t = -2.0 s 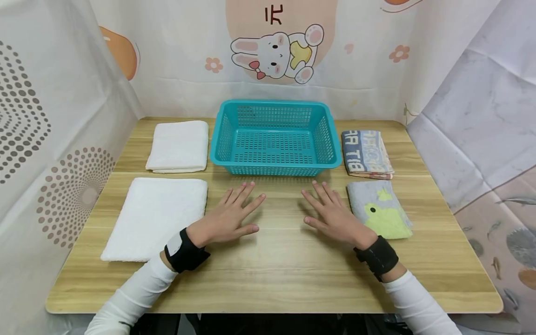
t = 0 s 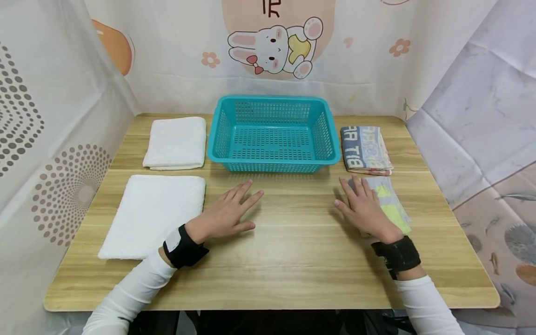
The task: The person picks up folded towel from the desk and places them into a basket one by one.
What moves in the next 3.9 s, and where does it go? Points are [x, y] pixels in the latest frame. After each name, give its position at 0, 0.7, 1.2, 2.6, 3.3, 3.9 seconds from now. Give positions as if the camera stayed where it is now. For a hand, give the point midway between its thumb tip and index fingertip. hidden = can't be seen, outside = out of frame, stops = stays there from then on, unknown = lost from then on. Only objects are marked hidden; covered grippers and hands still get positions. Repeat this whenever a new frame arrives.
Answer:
gray towel with green cartoon print: [379, 205] [379, 205] [379, 205] [374, 204] [370, 203] [358, 205]
right hand: [345, 189] [355, 188] [361, 184] [372, 178] [369, 177] [356, 180]

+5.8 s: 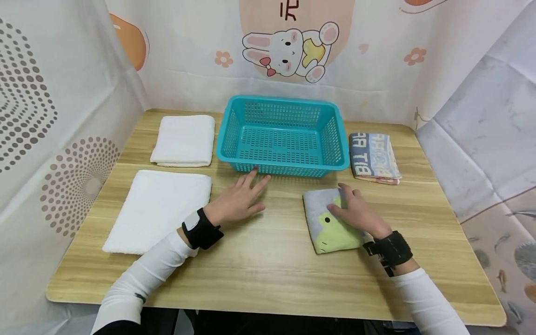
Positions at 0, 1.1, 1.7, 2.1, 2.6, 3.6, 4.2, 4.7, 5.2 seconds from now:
gray towel with green cartoon print: [332, 220] [320, 218] [314, 218] [308, 218] [302, 217] [294, 214] [288, 213] stops
left hand: [271, 192] [274, 209] [276, 213] [281, 211] [283, 215] [285, 206] [281, 204] [284, 211] [283, 209]
right hand: [341, 195] [329, 194] [323, 194] [318, 193] [313, 192] [306, 191] [301, 195] [302, 200] [298, 200]

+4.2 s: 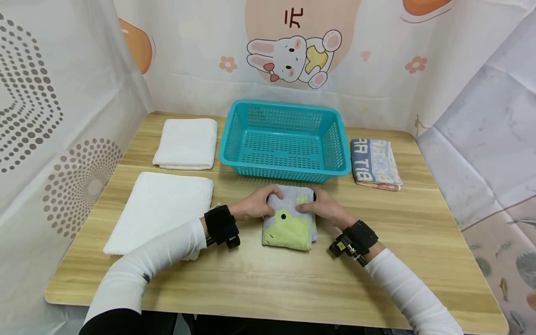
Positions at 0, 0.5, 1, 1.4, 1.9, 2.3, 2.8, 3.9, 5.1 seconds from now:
gray towel with green cartoon print: [290, 217] [290, 220] [288, 220] [289, 214] [286, 209] [287, 210] [287, 211] [285, 210] [294, 156]
left hand: [283, 208] [286, 215] [285, 213] [285, 208] [285, 204] [285, 206] [282, 211] [282, 209] [287, 150]
right hand: [303, 199] [304, 204] [300, 204] [300, 195] [297, 195] [299, 195] [298, 197] [297, 199] [307, 147]

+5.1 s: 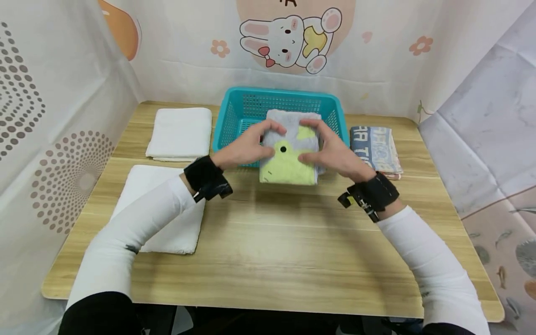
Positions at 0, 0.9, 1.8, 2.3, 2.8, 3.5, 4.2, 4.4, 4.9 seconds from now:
gray towel with green cartoon print: [291, 148] [289, 126] [284, 132] [282, 139] stops
left hand: [283, 141] [288, 118] [284, 128] [282, 133] [284, 134] [301, 137] [290, 171] [287, 180] [284, 188]
right hand: [304, 138] [301, 123] [297, 129] [294, 128] [296, 130] [304, 139] [301, 166] [300, 179] [302, 193]

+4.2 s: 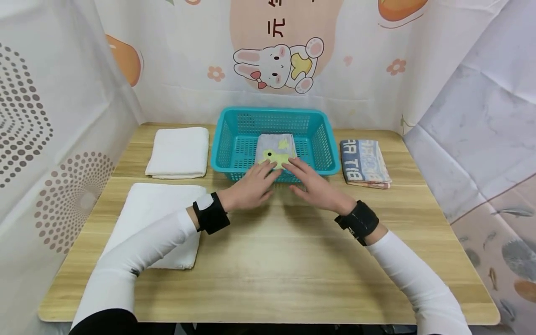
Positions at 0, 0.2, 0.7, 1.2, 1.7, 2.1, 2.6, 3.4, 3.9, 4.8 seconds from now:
left hand: [282, 182] [279, 191] [277, 198] [273, 201] [272, 202] stops
right hand: [291, 177] [291, 189] [293, 202] [309, 204] [321, 199] [331, 193] [337, 186] [351, 178] [356, 173] [364, 164]

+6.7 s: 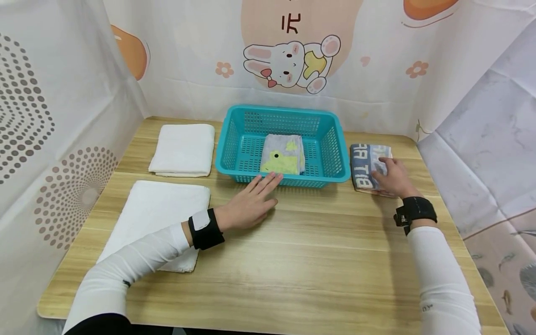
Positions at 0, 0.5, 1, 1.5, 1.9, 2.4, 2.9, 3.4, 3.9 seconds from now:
right hand: [383, 165] [383, 172] [382, 171] [382, 173] [382, 175] [382, 177] stops

